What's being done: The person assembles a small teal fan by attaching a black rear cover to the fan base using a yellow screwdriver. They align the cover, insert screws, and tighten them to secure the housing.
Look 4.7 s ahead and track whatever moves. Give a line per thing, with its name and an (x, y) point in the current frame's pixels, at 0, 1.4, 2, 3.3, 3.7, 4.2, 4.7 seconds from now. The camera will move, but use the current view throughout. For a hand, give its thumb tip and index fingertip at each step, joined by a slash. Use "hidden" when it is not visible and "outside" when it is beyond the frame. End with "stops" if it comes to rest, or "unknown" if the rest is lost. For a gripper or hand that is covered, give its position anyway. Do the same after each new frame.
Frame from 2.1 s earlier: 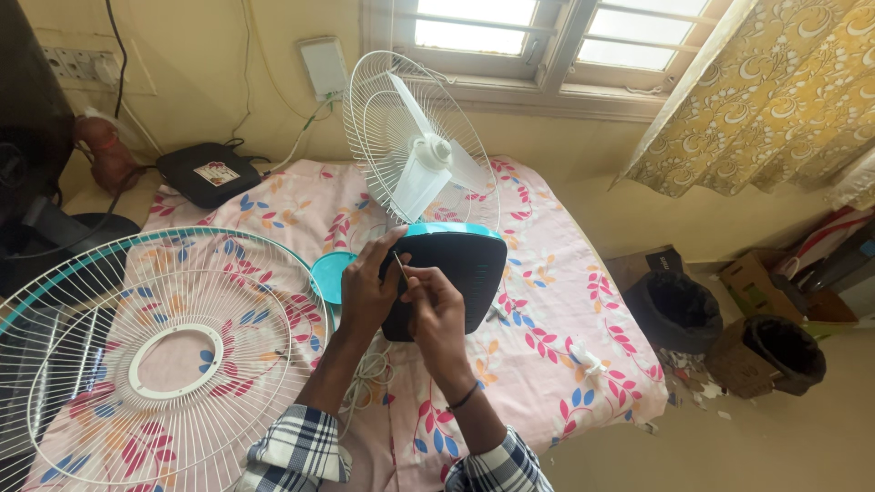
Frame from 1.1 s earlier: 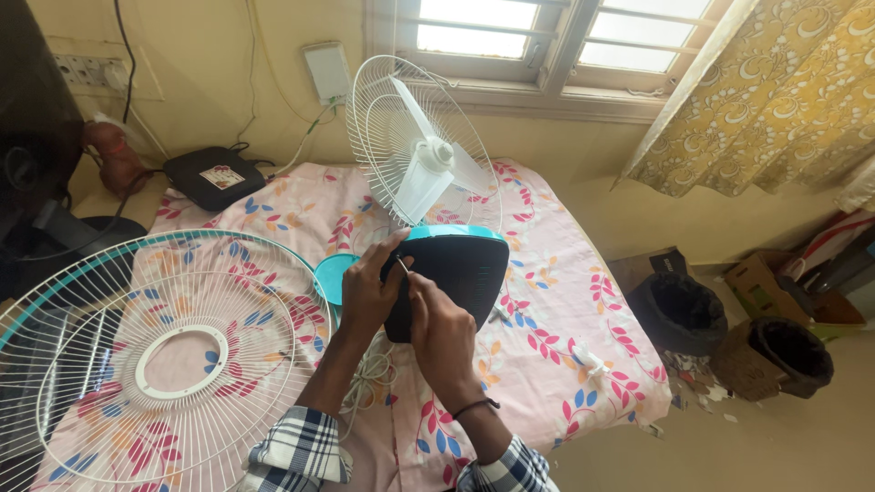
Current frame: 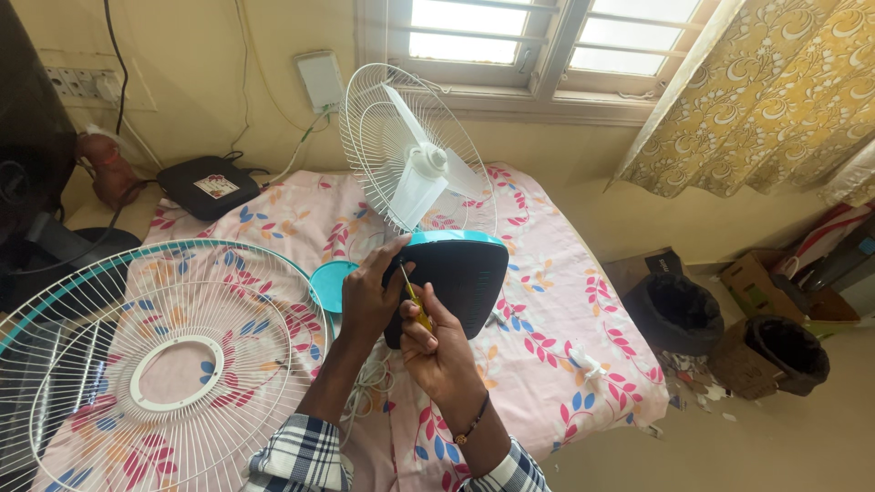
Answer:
yellow screwdriver: (416, 302) (418, 284) (423, 292) (431, 302) (427, 285) stops
right hand: (427, 289)/(414, 291) (434, 287)/(416, 277) (418, 298)/(422, 288) (438, 288)/(431, 294) (428, 293)/(434, 284) (427, 286)/(422, 284) (439, 287)/(422, 285)

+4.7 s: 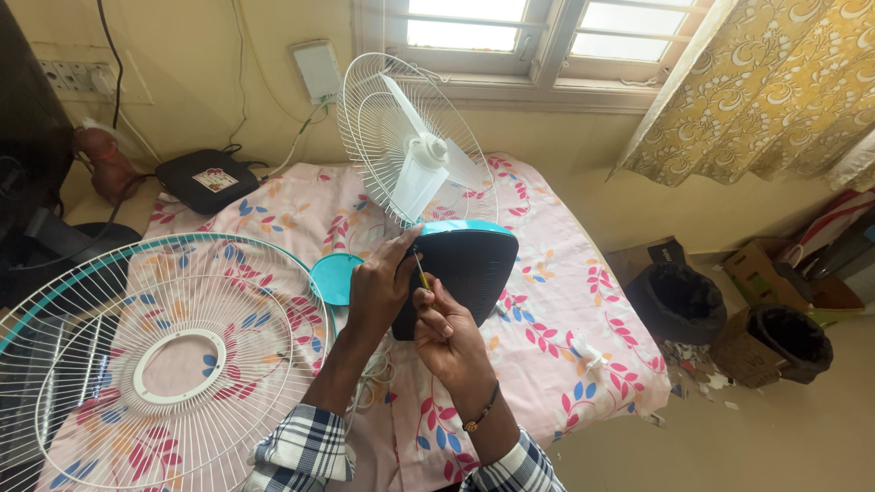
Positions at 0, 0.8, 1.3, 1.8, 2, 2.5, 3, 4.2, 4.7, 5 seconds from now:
yellow screwdriver: (424, 280) (421, 269) (418, 273) (421, 283) (429, 298) (417, 281) (416, 268) (436, 287) (415, 264) (415, 264)
right hand: (441, 280)/(424, 278) (428, 293)/(426, 268) (422, 283)/(416, 278) (439, 281)/(421, 278) (436, 286)/(426, 286) (422, 291)/(419, 289) (421, 295)/(424, 274) (429, 291)/(431, 282) (431, 312)/(422, 264) (425, 299)/(421, 258)

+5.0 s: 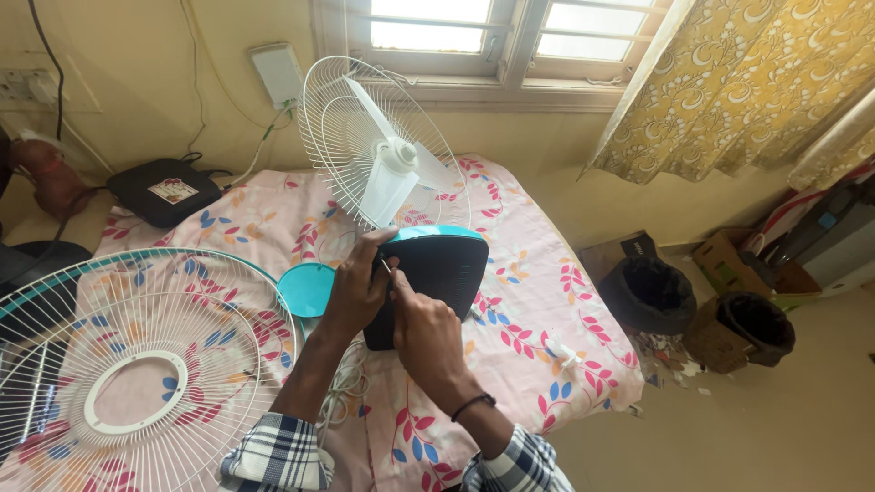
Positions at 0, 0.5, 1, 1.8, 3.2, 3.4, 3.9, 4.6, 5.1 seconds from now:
yellow screwdriver: (390, 272) (380, 290) (366, 294) (350, 286) (372, 278) (376, 281) (370, 302) (453, 330) (465, 326)
left hand: (390, 261)/(392, 230) (391, 264)/(391, 228) (392, 263)/(389, 229) (390, 263)/(383, 232) (388, 263)/(389, 230) (389, 260)/(393, 229) (396, 260)/(393, 230) (396, 260)/(389, 232) (382, 260)/(373, 234)
right hand: (402, 307)/(395, 265) (414, 285)/(406, 286) (410, 314)/(408, 299) (399, 311)/(397, 278) (398, 307)/(393, 277) (400, 290)/(399, 274) (406, 290)/(392, 281) (469, 332)/(461, 324) (461, 337)/(462, 322)

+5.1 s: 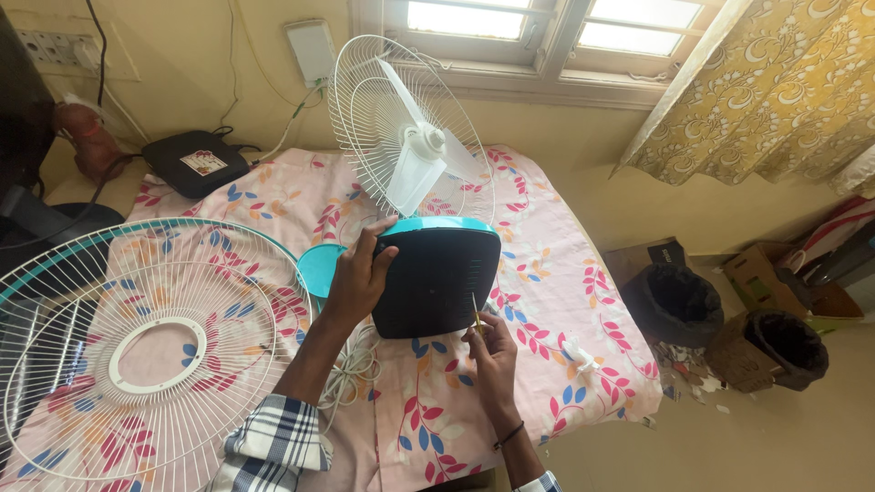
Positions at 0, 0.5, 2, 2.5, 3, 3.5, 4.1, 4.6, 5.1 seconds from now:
yellow screwdriver: (477, 318) (516, 313) (513, 278) (520, 302) stops
teal table fan with black base cover: (432, 241) (411, 238) stops
small black rubber foot: hidden (481, 285) (481, 285) (487, 283) (493, 281) (494, 291) (467, 311) (434, 314) (433, 309)
left hand: (397, 244)/(390, 217) (366, 238)/(360, 213) (473, 350)/(479, 340) (453, 322)/(456, 312) (455, 322)/(458, 304) (487, 310)/(483, 290) (463, 312)/(470, 309) (427, 316)/(439, 313) (423, 315)/(431, 311)
right hand: (470, 329)/(473, 314) (509, 323)/(518, 307) (508, 291)/(506, 281) (479, 288)/(483, 280) (490, 287)/(508, 268) (491, 301)/(530, 271) (509, 297)/(515, 282) (494, 284)/(495, 274) (502, 286)/(503, 285)

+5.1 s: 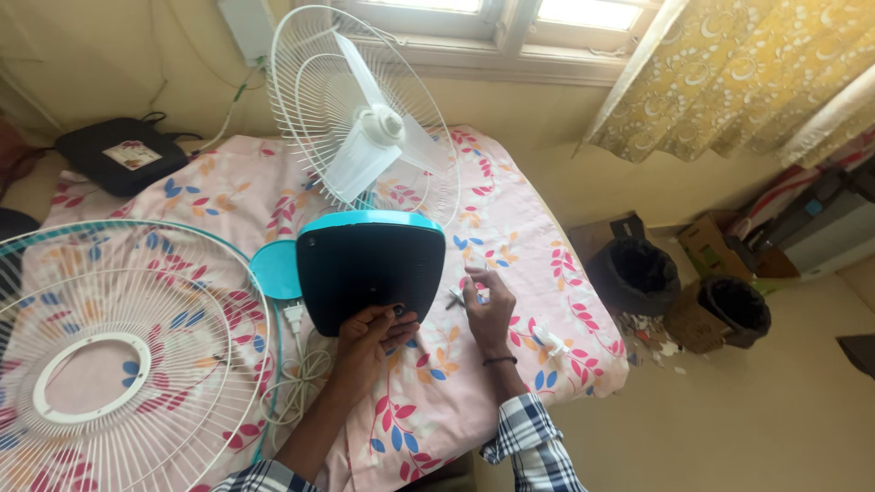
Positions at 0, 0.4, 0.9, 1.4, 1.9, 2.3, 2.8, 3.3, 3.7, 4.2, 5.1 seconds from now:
small black rubber foot: (398, 310) (390, 311) (381, 307) (383, 309) (385, 311) (383, 312) (387, 313) (388, 313) (393, 316) (446, 295) (441, 293)
small metal screw: (468, 275) (440, 309) (386, 311) (384, 313) (383, 312) hidden hidden hidden hidden hidden hidden
left hand: (388, 316)/(396, 311) (380, 315)/(385, 314) (369, 311)/(374, 308) (370, 315)/(377, 307) (374, 315)/(381, 308) (374, 316)/(382, 309) (377, 317)/(386, 310) (383, 319)/(388, 309) (387, 322)/(388, 310) (394, 322)/(397, 312) (419, 258)/(424, 220)
right hand: (470, 280)/(471, 278) (443, 301)/(449, 299) (397, 326)/(402, 312) (389, 322)/(391, 316) (387, 322)/(390, 315) (392, 321)/(391, 314) (390, 318)/(407, 304) (391, 319)/(392, 306) (394, 323)/(397, 309) (447, 299)/(450, 293) (442, 299)/(443, 293)

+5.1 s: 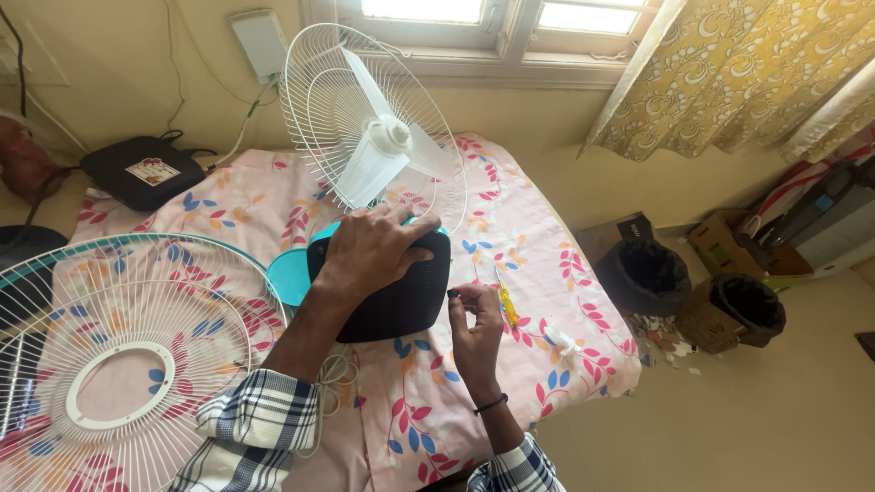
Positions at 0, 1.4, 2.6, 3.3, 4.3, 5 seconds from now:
yellow screwdriver: (506, 301) (506, 301) (506, 301) (503, 295) (455, 287) (443, 282)
small black rubber foot: (453, 292) (439, 246) stops
right hand: (454, 298)/(455, 292) (439, 256)/(448, 244) (432, 264)/(445, 232) (497, 304)/(511, 289) (460, 303)/(460, 280) (449, 302)/(448, 275)

